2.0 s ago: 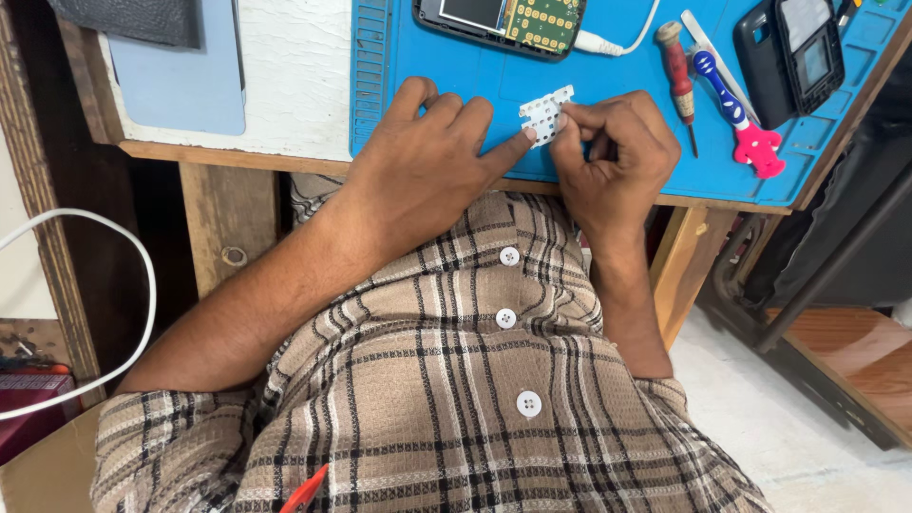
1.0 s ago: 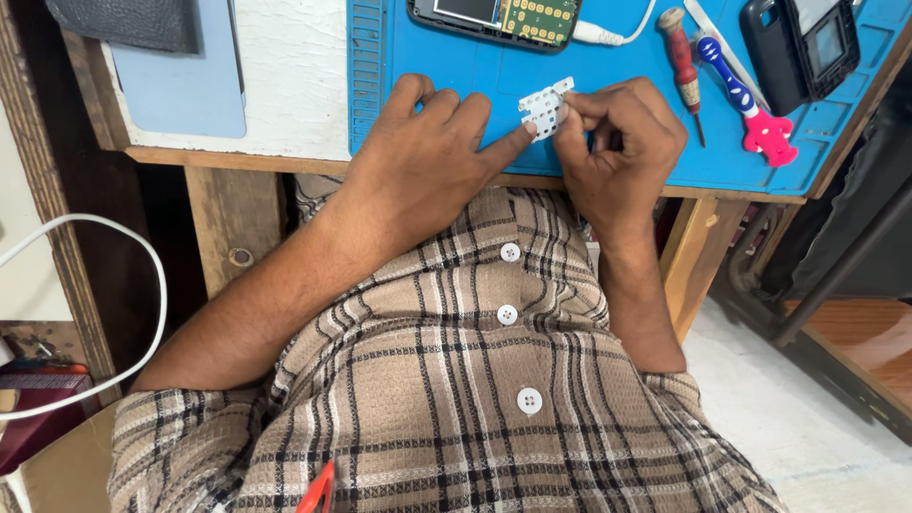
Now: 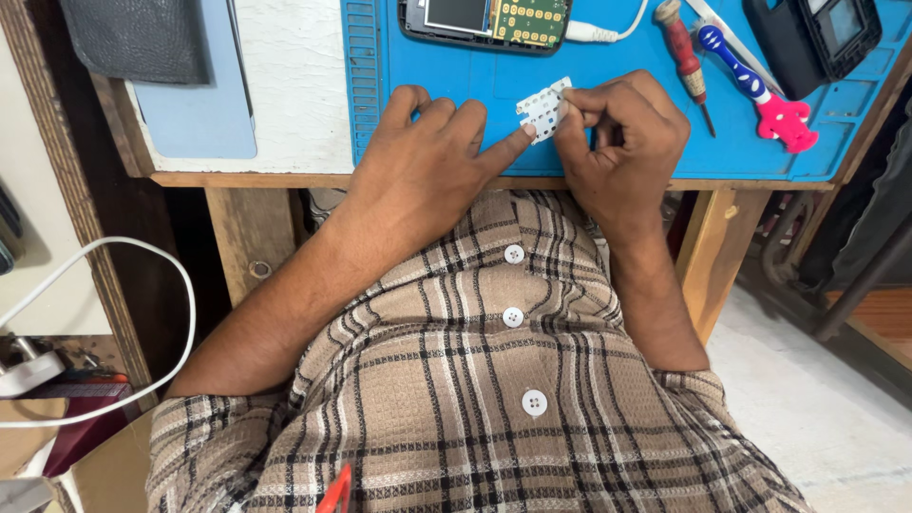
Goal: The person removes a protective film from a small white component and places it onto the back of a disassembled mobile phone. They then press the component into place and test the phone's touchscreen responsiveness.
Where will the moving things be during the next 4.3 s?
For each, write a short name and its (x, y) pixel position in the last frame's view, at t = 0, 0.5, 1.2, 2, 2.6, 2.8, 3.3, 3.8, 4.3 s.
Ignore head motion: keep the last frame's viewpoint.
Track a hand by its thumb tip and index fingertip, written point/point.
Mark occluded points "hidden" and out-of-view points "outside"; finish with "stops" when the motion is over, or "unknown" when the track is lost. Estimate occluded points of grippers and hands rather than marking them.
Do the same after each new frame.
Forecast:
right hand: (568, 100)/(573, 96) (569, 103)/(572, 98) (568, 110)/(572, 100) (572, 104)/(576, 99) (571, 108)/(574, 100) (584, 102)/(587, 99) (606, 109)/(609, 107) (602, 112)/(606, 107) (566, 95)/(570, 90)

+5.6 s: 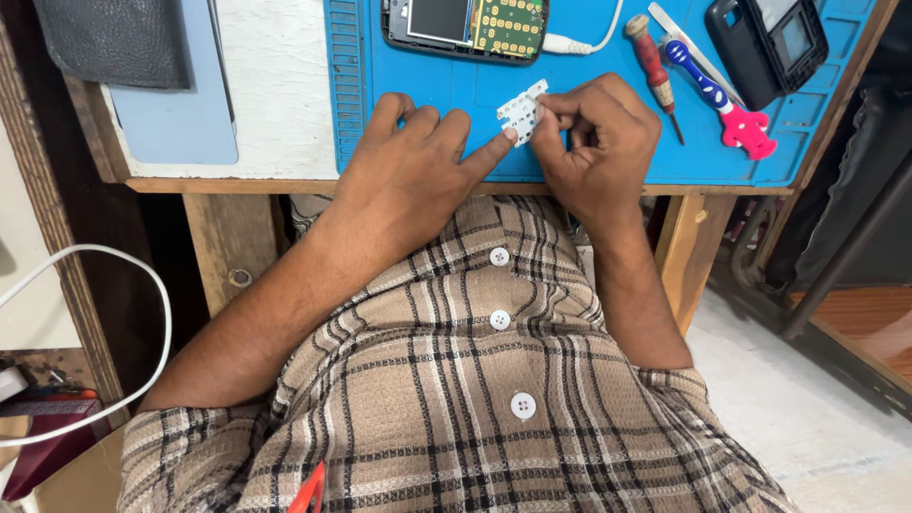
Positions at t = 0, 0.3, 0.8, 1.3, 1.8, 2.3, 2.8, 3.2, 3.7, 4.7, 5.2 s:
white perforated keypad dome sheet: (522, 111) (519, 112) (563, 268) (548, 299) (538, 282) (526, 166) (506, 114) stops
left hand: (465, 161)/(508, 135) (459, 159)/(503, 134) (513, 293)/(550, 280) (505, 327)/(532, 313) (497, 313)/(522, 294) (470, 211)/(506, 185) (451, 159)/(487, 138) (455, 152)/(489, 133) stops
right hand: (545, 105)/(545, 100) (545, 103)/(548, 97) (604, 265)/(607, 263) (583, 295)/(586, 286) (582, 282)/(587, 270) (571, 160)/(574, 156) (528, 112)/(531, 101) stops

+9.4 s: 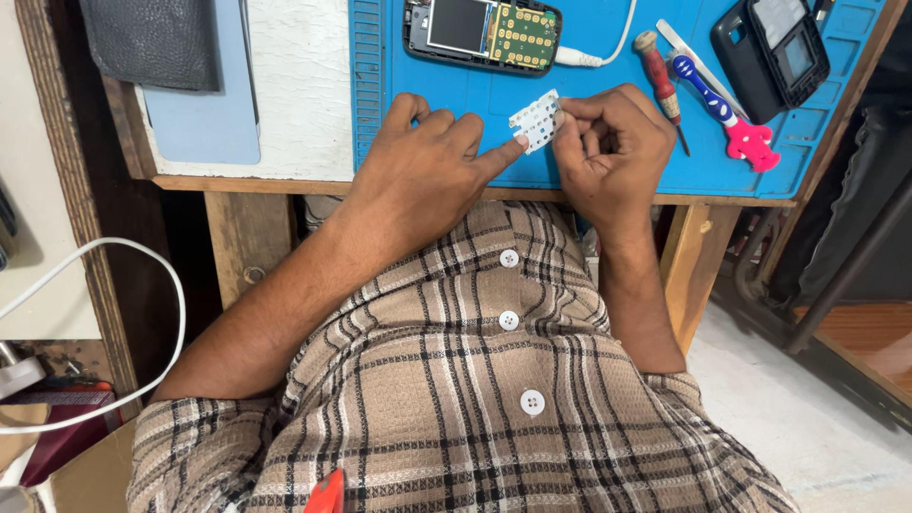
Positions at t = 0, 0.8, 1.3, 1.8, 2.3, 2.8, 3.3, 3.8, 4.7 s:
left hand: (476, 164)/(518, 142) (489, 173)/(520, 142) (486, 168)/(521, 141) (487, 170)/(521, 142) (488, 169)/(522, 142) (490, 169)/(523, 142) (490, 167)/(524, 143) (488, 166)/(524, 141) (494, 177)/(528, 140)
right hand: (566, 108)/(569, 105) (563, 110)/(568, 108) (549, 120)/(555, 110) (551, 117)/(556, 108) (552, 119)/(558, 110) (553, 119)/(559, 109) (554, 120)/(559, 110) (554, 117)/(560, 110) (609, 98)/(622, 92)

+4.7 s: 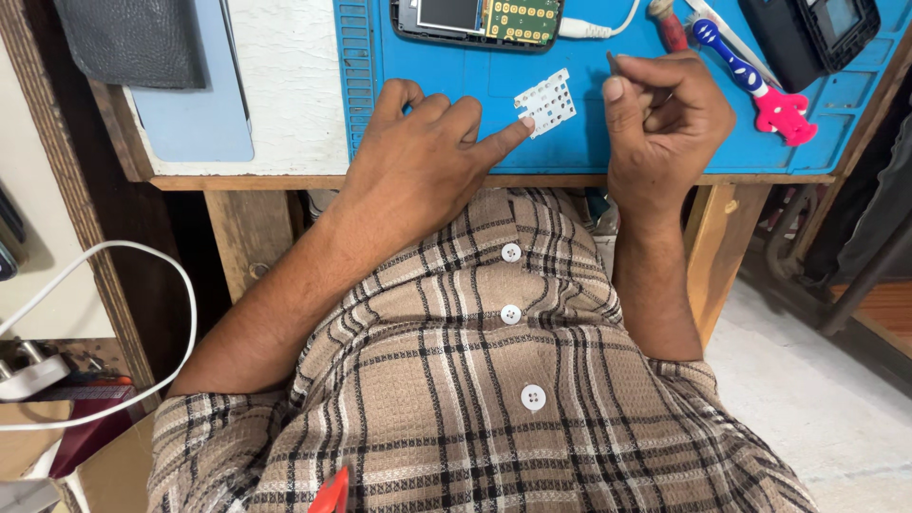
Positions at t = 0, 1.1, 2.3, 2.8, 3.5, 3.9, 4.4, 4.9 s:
left hand: (491, 164)/(525, 124) (485, 156)/(520, 126) (487, 158)/(523, 126) (487, 157)/(523, 124) (480, 150)/(520, 123) (482, 152)/(520, 122) (478, 154)/(520, 122) (471, 145)/(521, 119)
right hand: (614, 74)/(627, 66) (555, 99)/(560, 92) (553, 97)/(559, 90) (554, 99)/(560, 89) (544, 102)/(551, 92) (545, 104)/(550, 94) (528, 116)/(529, 106) (532, 108)/(534, 94)

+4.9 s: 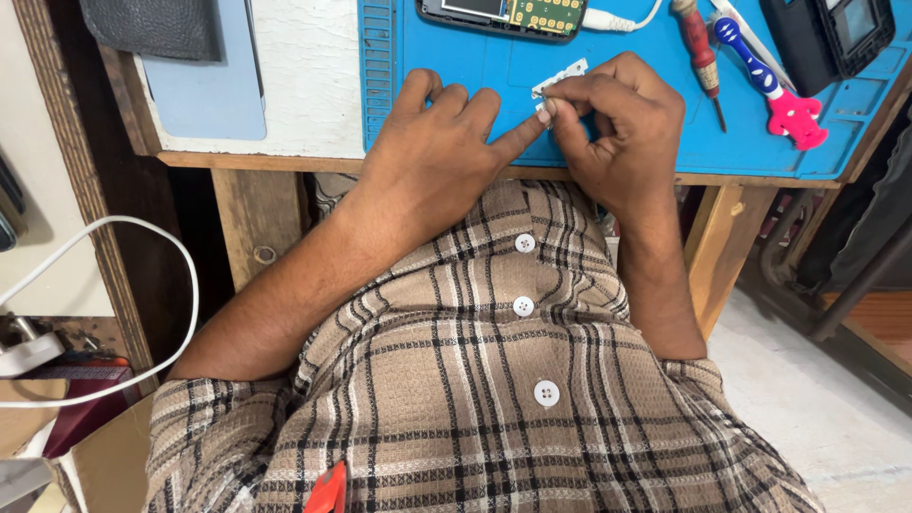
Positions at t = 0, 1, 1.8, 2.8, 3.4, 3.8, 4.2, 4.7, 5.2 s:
left hand: (491, 136)/(543, 112) (497, 135)/(543, 112) (499, 144)/(543, 112) (495, 136)/(529, 104) (496, 134)/(533, 103) (492, 132)/(532, 102) (489, 137)/(528, 107) (486, 137)/(527, 103) (486, 142)/(518, 98)
right hand: (553, 101)/(557, 87) (551, 101)/(560, 92) (561, 99)/(568, 86) (563, 129)/(567, 117) (574, 114)/(581, 107) (599, 93)/(605, 92) (603, 93)/(607, 87) (557, 91)/(561, 82) (579, 63)/(586, 61)

